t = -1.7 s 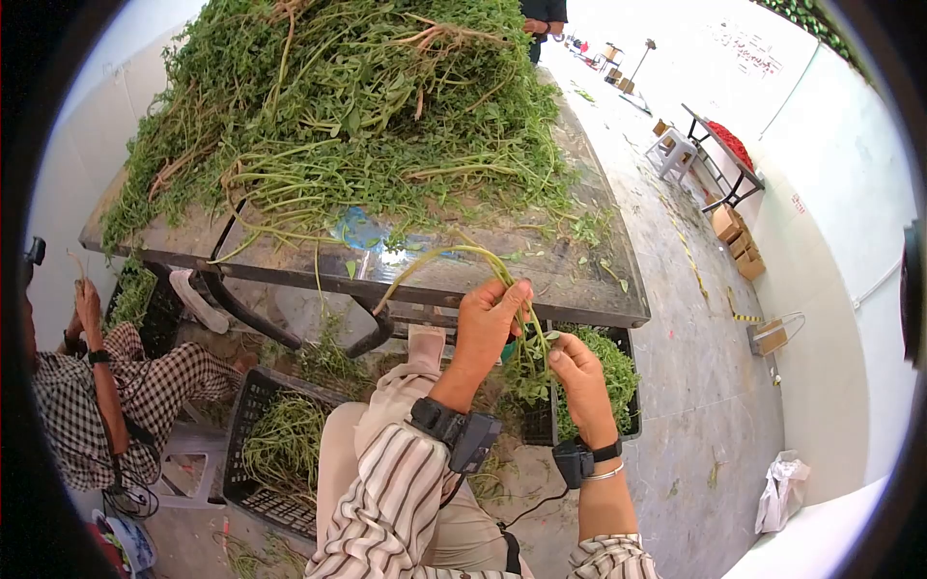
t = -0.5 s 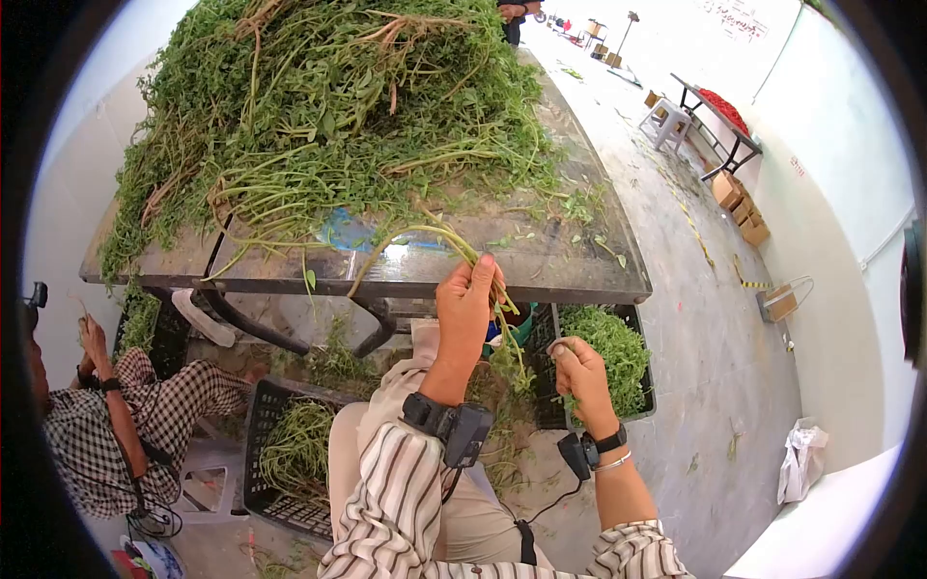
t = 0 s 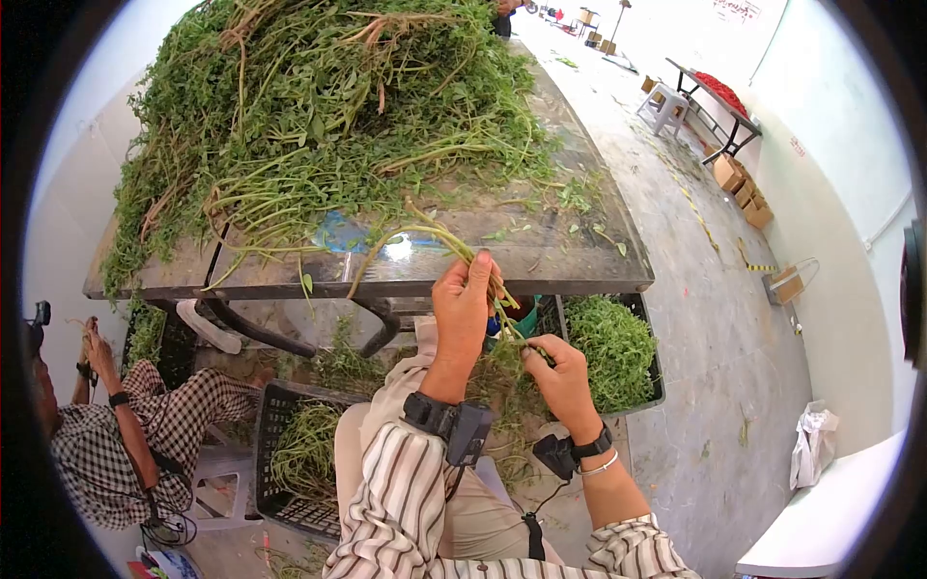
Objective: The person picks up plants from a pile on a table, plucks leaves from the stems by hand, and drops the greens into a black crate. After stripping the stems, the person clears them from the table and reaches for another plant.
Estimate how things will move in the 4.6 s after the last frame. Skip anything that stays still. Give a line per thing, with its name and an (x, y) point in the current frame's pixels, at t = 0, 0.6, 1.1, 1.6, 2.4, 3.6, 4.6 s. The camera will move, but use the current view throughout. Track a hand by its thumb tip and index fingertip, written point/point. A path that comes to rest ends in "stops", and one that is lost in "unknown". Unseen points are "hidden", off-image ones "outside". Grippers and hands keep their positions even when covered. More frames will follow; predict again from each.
long branched leafy stem: (484, 272) (493, 276) (491, 277) (508, 278) (590, 322) hidden hidden
left hand: (484, 252)/(496, 276) (497, 256)/(509, 279) (490, 254)/(500, 275) (520, 274)/(523, 299) (586, 356)/(570, 364) (578, 371)/(567, 368) (494, 282)/(496, 256)
right hand: (526, 356)/(527, 350) (567, 353)/(563, 358) (549, 343)/(521, 336) (513, 360)/(515, 352) (597, 426)/(598, 430) (585, 414)/(585, 406) (500, 169)/(492, 156)

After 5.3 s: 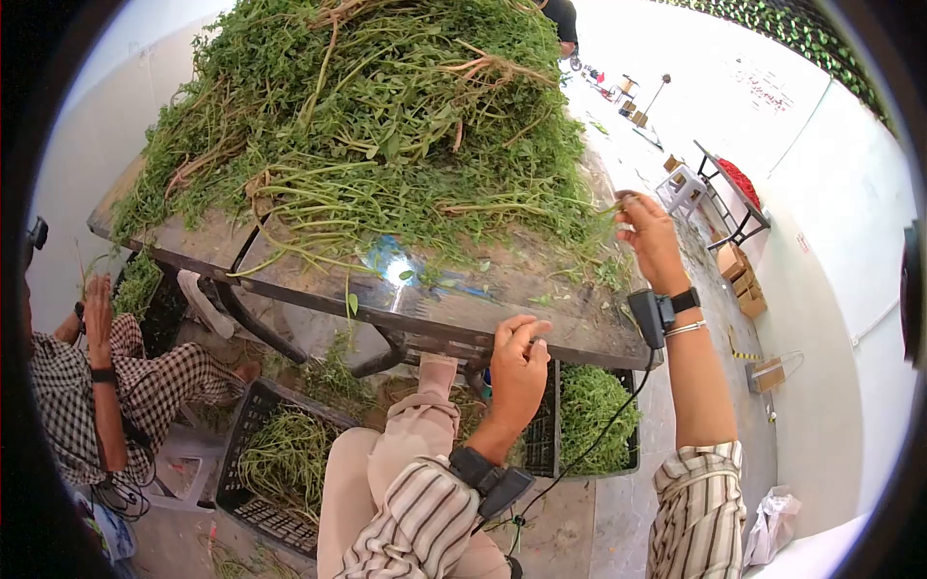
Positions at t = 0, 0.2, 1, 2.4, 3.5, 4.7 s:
thin curved leafy sprig: (597, 221) (626, 210) (548, 283) (569, 306) (510, 330) (528, 330)
left hand: (540, 343)/(547, 326) (542, 343)/(549, 324) (543, 327)/(532, 294) (506, 309)/(521, 319) (530, 315)/(535, 306) (540, 328)/(543, 324)
right hand: (625, 203)/(615, 199) (666, 185)/(654, 179) (545, 309)/(537, 304) (617, 302)/(611, 305) (547, 319)/(546, 315) (596, 312)/(598, 299)

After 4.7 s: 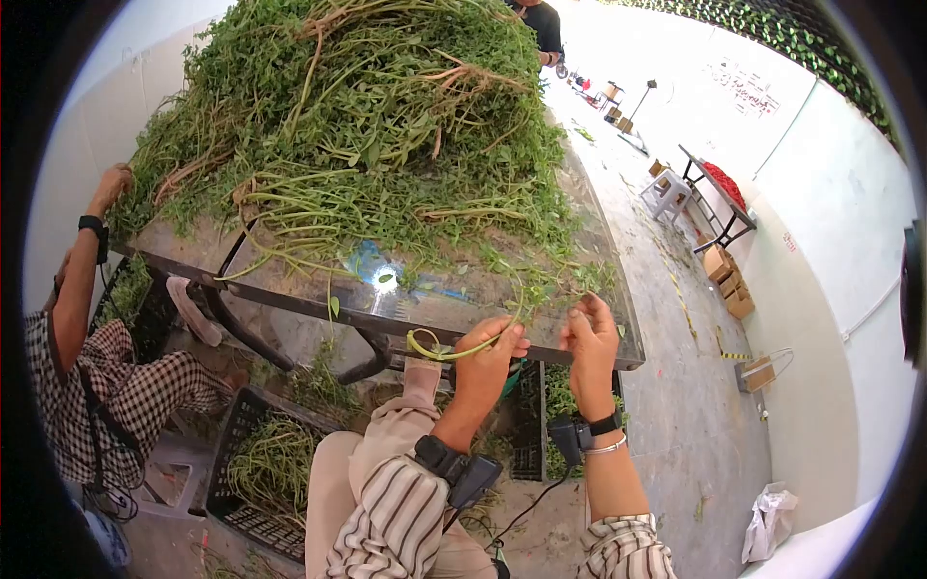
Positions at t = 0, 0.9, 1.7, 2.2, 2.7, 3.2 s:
thin curved leafy sprig: (505, 330) (513, 336) (517, 339) (525, 341) stops
left hand: (517, 328)/(520, 324) (524, 331)/(525, 324) (524, 333)/(529, 329) (531, 344)/(534, 343) stops
right hand: (573, 312)/(575, 299) (555, 326)/(557, 322) (564, 320)/(563, 314) (564, 314)/(554, 298) (565, 314)/(552, 300) (598, 285)/(592, 286)

